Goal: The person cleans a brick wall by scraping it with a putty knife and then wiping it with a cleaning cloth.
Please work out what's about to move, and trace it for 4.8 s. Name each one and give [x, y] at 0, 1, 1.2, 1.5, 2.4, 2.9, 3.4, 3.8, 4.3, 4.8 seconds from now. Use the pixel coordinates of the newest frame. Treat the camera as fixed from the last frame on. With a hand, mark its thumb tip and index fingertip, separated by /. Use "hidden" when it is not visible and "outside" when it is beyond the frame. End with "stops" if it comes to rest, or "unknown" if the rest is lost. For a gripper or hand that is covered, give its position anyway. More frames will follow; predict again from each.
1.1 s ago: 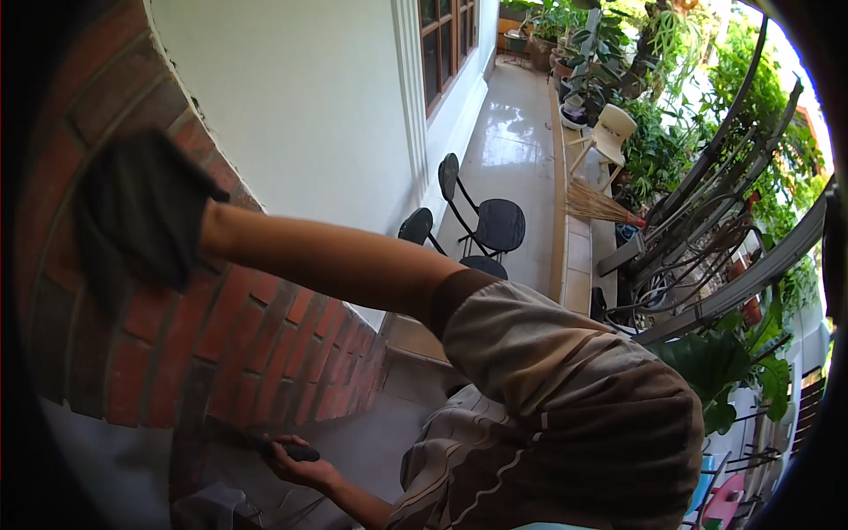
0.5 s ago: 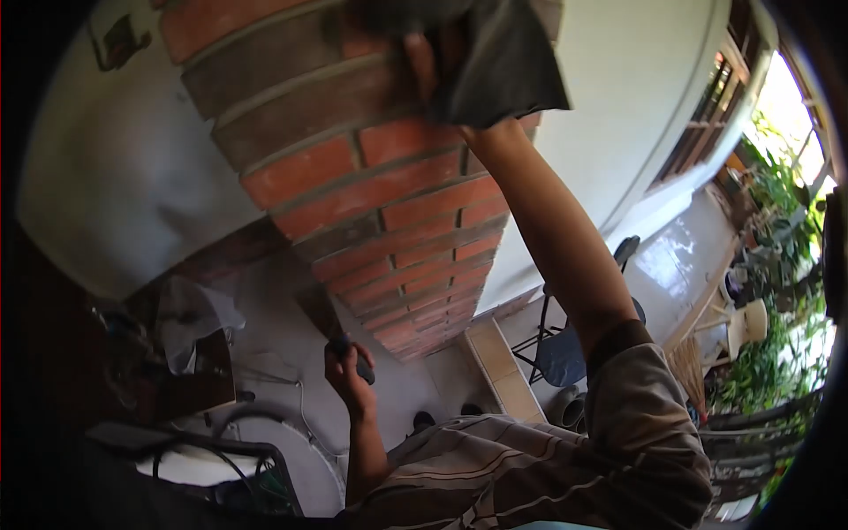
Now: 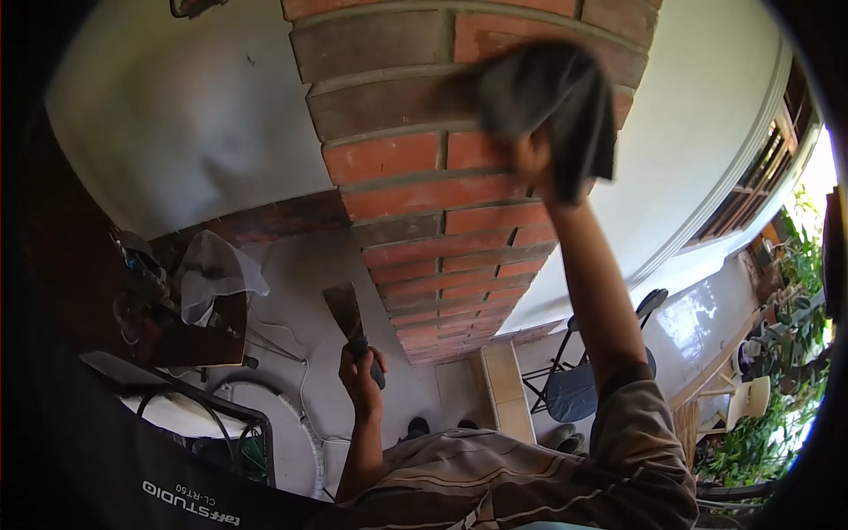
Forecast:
dark cleaning cloth: [550, 106] [636, 8] outside outside outside [479, 100] [473, 141] [488, 157] [533, 229] [452, 300]
putty knife with blue-black handle: [355, 338] [366, 138] [330, 156] [354, 130] [340, 165] [343, 163] [344, 163] [340, 165] [347, 174] [328, 218]
left hand: [369, 350]/[369, 341] [379, 158]/[354, 153] [360, 167]/[336, 159] [368, 155]/[313, 132] [355, 187]/[334, 178] [365, 192]/[327, 174] [368, 193]/[330, 176] [360, 191]/[339, 191] [362, 204]/[325, 181] [337, 233]/[325, 223]
right hand: [502, 119]/[509, 85] [553, 6]/outside [404, 22]/outside outside outside [470, 124]/[483, 104] [461, 168]/[470, 142] [479, 184]/[484, 159] [507, 236]/[512, 212] [452, 316]/[442, 292]

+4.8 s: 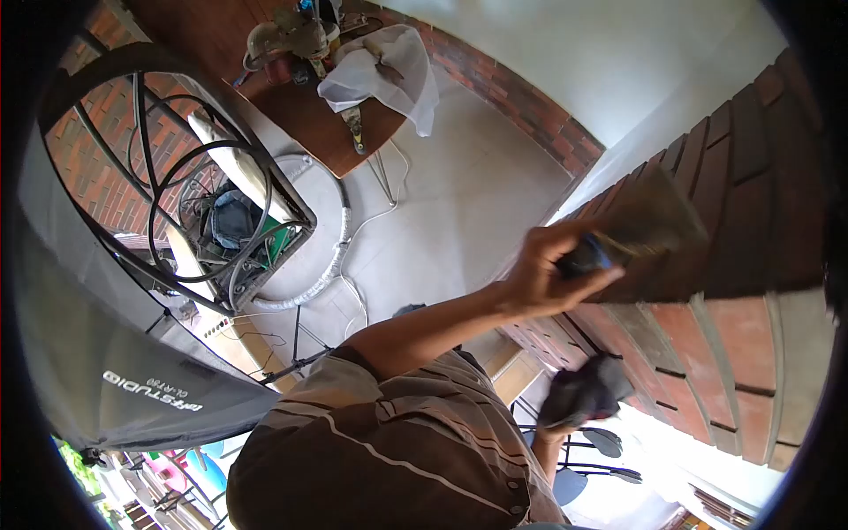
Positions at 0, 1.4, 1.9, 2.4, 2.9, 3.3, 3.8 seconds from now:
dark cleaning cloth: [586, 394] [560, 114] [531, 57] outside outside outside outside
putty knife with blue-black handle: [623, 242] [473, 69] [458, 24] outside outside outside outside
left hand: [613, 271]/[613, 243] [476, 75]/[472, 81] [467, 28]/[465, 32] outside/[428, 3] outside outside outside
right hand: [571, 409]/[587, 373] [569, 117]/[565, 112] [538, 56]/[537, 58] outside outside outside outside

